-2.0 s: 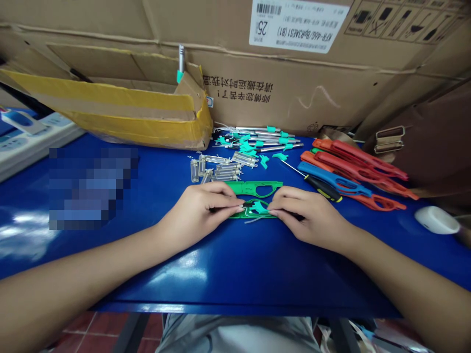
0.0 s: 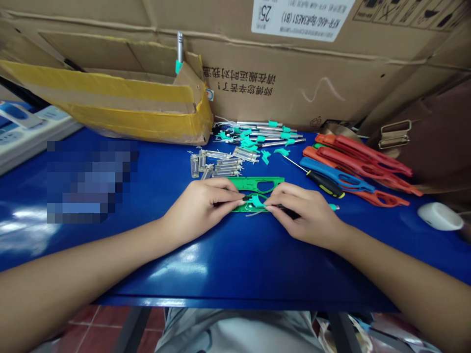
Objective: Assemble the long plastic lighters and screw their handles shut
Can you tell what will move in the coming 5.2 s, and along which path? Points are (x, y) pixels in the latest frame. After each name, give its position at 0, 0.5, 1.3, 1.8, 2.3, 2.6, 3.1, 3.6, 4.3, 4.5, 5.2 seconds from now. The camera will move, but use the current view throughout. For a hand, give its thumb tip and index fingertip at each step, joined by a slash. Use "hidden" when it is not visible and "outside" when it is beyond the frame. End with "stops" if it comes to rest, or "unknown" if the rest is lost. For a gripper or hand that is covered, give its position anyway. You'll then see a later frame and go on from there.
left hand: (243, 203)/(249, 205) (248, 203)/(253, 203) (242, 217)/(248, 201) (241, 213)/(248, 200) (239, 213)/(245, 201) (239, 214)/(242, 200) (240, 216)/(246, 193) (243, 217)/(247, 205) (243, 215)/(245, 203) (244, 218)/(247, 205) (242, 218)/(246, 208)

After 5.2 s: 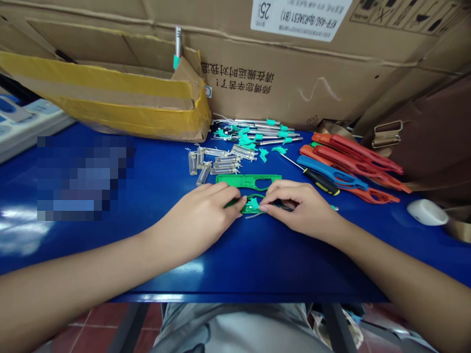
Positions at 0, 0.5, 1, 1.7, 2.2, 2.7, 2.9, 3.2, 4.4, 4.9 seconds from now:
metal lighter barrel with teal tip and wires: (288, 207) (288, 207) (287, 201) (298, 204) (297, 209) (296, 206) (292, 207) (291, 210) (299, 207) (299, 210)
small clear lighter fuel tank: (204, 174) (204, 174) (204, 174) (204, 174) (204, 174) (204, 174) (204, 174) (199, 165) (247, 202) (249, 206)
left hand: (240, 215)/(244, 205) (242, 213)/(251, 194) (238, 216)/(252, 200) (240, 216)/(252, 209) (241, 216)/(248, 212) (244, 213)/(248, 202) (223, 176)/(214, 170) (207, 177)/(205, 165) (248, 197)/(250, 207) (250, 201)/(246, 218)
right hand: (262, 206)/(262, 211) (262, 205)/(258, 203) (262, 216)/(257, 209) (275, 203)/(275, 203) (275, 209)/(272, 210) (273, 206)/(268, 205) (272, 207)/(265, 208) (271, 206)/(262, 208) (272, 211)/(258, 208) (270, 212)/(264, 212)

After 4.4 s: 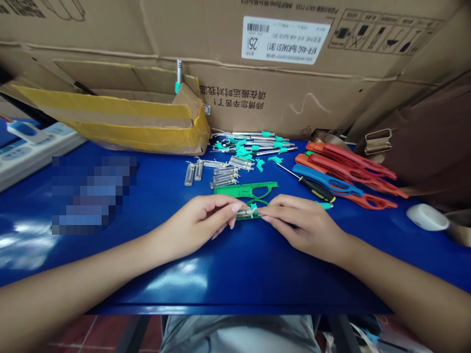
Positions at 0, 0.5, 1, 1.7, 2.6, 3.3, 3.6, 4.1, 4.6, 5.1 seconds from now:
small clear lighter fuel tank: (243, 212) (245, 215) (245, 215) (245, 216) (246, 218) (246, 221) stops
left hand: (243, 207)/(247, 216) (246, 210)/(243, 227) (245, 210)/(242, 227) (245, 213)/(243, 230) (245, 215)/(247, 229) (246, 218)/(249, 232) (246, 220)/(249, 233) (249, 220)/(253, 221) (252, 222)/(255, 223) (250, 224)/(255, 225)
right hand: (268, 219)/(255, 217) (267, 221)/(260, 220) (266, 220)/(259, 219) (266, 221)/(258, 220) (267, 221)/(258, 223) (266, 224)/(257, 228) (264, 225)/(256, 228) (265, 218)/(258, 218) stops

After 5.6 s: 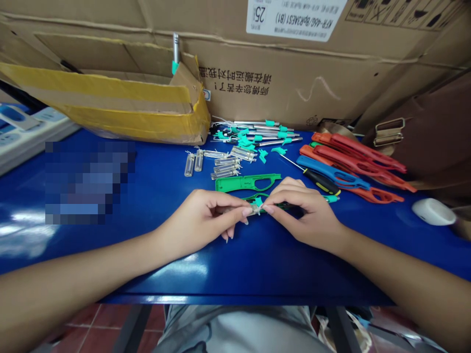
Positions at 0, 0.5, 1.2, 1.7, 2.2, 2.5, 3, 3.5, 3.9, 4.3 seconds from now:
metal lighter barrel with teal tip and wires: (295, 209) (294, 209) (294, 209) (297, 209) (294, 209) (293, 209) (295, 209) (295, 205) (297, 204) (301, 201)
small clear lighter fuel tank: (251, 211) (252, 211) (251, 211) (240, 207) (237, 206) (236, 206) (237, 207) (236, 208) (233, 209) (231, 204)
left hand: (252, 213)/(256, 218) (254, 213)/(256, 220) (253, 212)/(252, 221) (241, 208)/(247, 212) (238, 207)/(240, 207) (238, 210)/(240, 208) (235, 215)/(239, 209) (231, 215)/(236, 212) (230, 217)/(233, 209) (231, 210)/(233, 201)
right hand: (265, 208)/(264, 212) (265, 208)/(265, 214) (265, 209)/(264, 213) (269, 206)/(265, 196) (267, 214)/(258, 198) (270, 209)/(258, 197) (270, 208)/(258, 198) (278, 206)/(260, 197) (277, 204)/(259, 197) (280, 199)/(263, 192)

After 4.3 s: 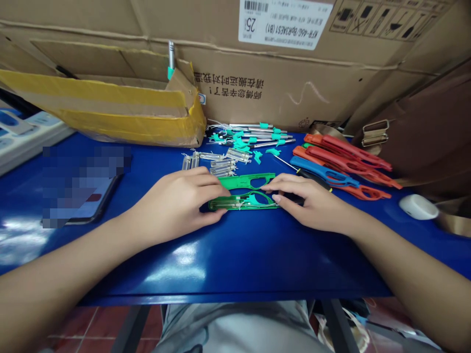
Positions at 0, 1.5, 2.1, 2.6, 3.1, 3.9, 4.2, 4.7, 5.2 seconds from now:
metal lighter barrel with teal tip and wires: (294, 199) (291, 208) (291, 203) (295, 201) (293, 202) (292, 210) stops
left hand: (228, 210)/(229, 201) (234, 212)/(249, 209) (232, 212)/(250, 210) (231, 212)/(245, 210) (231, 211)/(245, 211) (234, 214)/(245, 214) (232, 215)/(246, 214) stops
right hand: (275, 198)/(258, 192) (267, 208)/(264, 209) (274, 205)/(266, 204) (271, 206)/(270, 210) (269, 207)/(273, 211) (268, 216)/(262, 217) (266, 216)/(259, 216) (266, 216)/(260, 219) (268, 216)/(262, 221)

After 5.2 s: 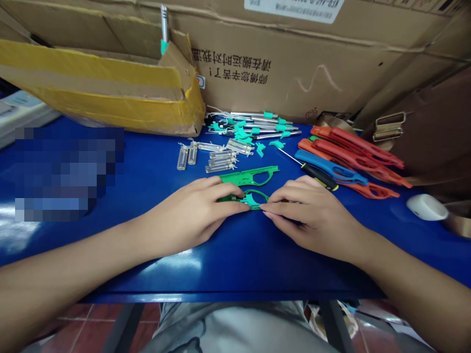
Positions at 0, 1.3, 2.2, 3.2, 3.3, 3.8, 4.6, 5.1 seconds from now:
metal lighter barrel with teal tip and wires: (295, 208) (296, 203) (296, 201) stops

